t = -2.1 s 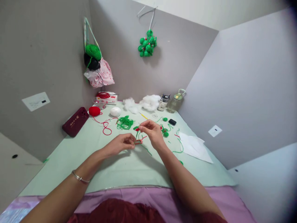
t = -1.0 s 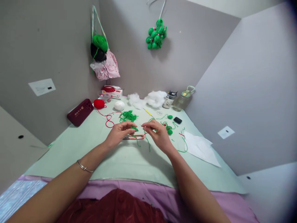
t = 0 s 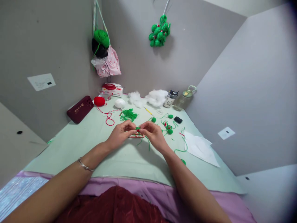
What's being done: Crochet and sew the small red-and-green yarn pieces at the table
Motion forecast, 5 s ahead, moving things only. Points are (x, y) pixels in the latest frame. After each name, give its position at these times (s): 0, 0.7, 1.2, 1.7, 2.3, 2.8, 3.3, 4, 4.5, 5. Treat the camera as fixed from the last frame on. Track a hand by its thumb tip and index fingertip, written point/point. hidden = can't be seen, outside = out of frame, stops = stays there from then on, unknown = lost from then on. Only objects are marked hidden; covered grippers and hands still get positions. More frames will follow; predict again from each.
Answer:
small green-and-red crochet piece: (138, 129) (136, 129) (138, 128) (137, 129) (136, 129) (136, 130) (137, 132) (137, 129) (134, 128) (131, 126)
metal yarn needle: hidden (141, 126) hidden hidden (141, 128) (140, 130) (140, 132) hidden hidden (171, 113)
left hand: (138, 131)/(135, 131) (139, 131)/(137, 130) (139, 130)/(137, 130) (139, 131)/(138, 130) (138, 129)/(138, 130) (139, 131)/(138, 132) (139, 133)/(139, 134) (140, 130)/(139, 131) (139, 130)/(139, 132) (134, 126)/(133, 126)
right hand: (139, 130)/(142, 130) (144, 126)/(144, 128) (139, 129)/(140, 130) (139, 129)/(140, 129) (145, 128)/(141, 129) (144, 130)/(141, 132) (143, 131)/(140, 133) (141, 132)/(135, 130) (142, 131)/(137, 133) (172, 112)/(172, 115)

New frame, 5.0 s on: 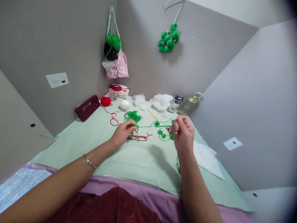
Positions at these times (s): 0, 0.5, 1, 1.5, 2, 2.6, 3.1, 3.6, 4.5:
small green-and-red crochet piece: (135, 128) (135, 127) (138, 128) (141, 130) stops
metal yarn needle: (177, 118) (199, 118) (142, 128) (145, 128) hidden hidden hidden hidden hidden
left hand: (138, 128)/(137, 128) (137, 128)/(136, 127) (139, 129)/(136, 127) (141, 131)/(138, 130) (141, 132)/(138, 131) (142, 133)/(139, 133) (142, 134)/(139, 133) (142, 134)/(139, 133) (141, 133)/(139, 131)
right hand: (178, 117)/(177, 121) (198, 117)/(197, 121) (146, 131)/(143, 131) (147, 130)/(146, 130) (143, 133)/(143, 132) (146, 132)/(142, 132) (143, 134)/(140, 133) (144, 134)/(143, 133) (143, 134)/(144, 133)

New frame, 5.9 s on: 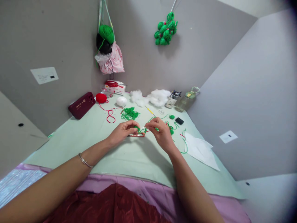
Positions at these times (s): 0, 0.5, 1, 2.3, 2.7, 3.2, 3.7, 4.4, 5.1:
small green-and-red crochet piece: (138, 129) (139, 130) (137, 130) (136, 125) (133, 123) (135, 124) (137, 129) (138, 131) (139, 132)
metal yarn needle: (144, 126) (142, 129) hidden hidden (139, 139) (161, 115) (143, 126) (144, 127) (143, 129)
left hand: (139, 129)/(139, 129) (141, 130)/(141, 130) (140, 132)/(140, 132) (137, 125)/(136, 124) (133, 121)/(132, 120) (137, 125)/(135, 124) (140, 131)/(139, 129) (141, 131)/(140, 130) (140, 131)/(141, 131)
right hand: (148, 127)/(144, 128) (144, 128)/(141, 129) (141, 131)/(137, 132) (137, 131)/(139, 133) (138, 142)/(140, 145) (162, 116)/(160, 118) (145, 126)/(145, 130) (149, 127)/(145, 128) (148, 128)/(143, 129)

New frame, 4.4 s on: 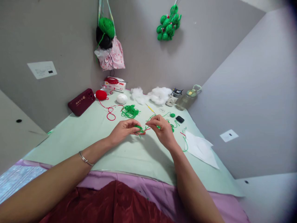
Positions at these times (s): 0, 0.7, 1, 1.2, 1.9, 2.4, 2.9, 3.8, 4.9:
metal yarn needle: (145, 125) (144, 126) (144, 126) (144, 126) (151, 121) (157, 117) (159, 117) (147, 128) (144, 130)
right hand: (150, 124)/(145, 125) (149, 125)/(144, 127) (148, 126)/(143, 127) (150, 125)/(145, 126) (144, 127)/(141, 126) (159, 116)/(157, 119) (160, 119)/(159, 119) (150, 128)/(147, 130) (146, 129)/(144, 131)

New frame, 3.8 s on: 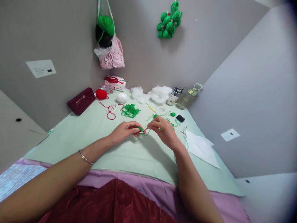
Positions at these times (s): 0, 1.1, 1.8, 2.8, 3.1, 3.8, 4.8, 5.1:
right hand: (150, 127)/(147, 129) (146, 128)/(143, 130) (154, 117)/(152, 121) (150, 128)/(147, 130) (144, 128)/(144, 130) (144, 131)/(144, 133) (141, 130)/(141, 130) (147, 126)/(145, 127)

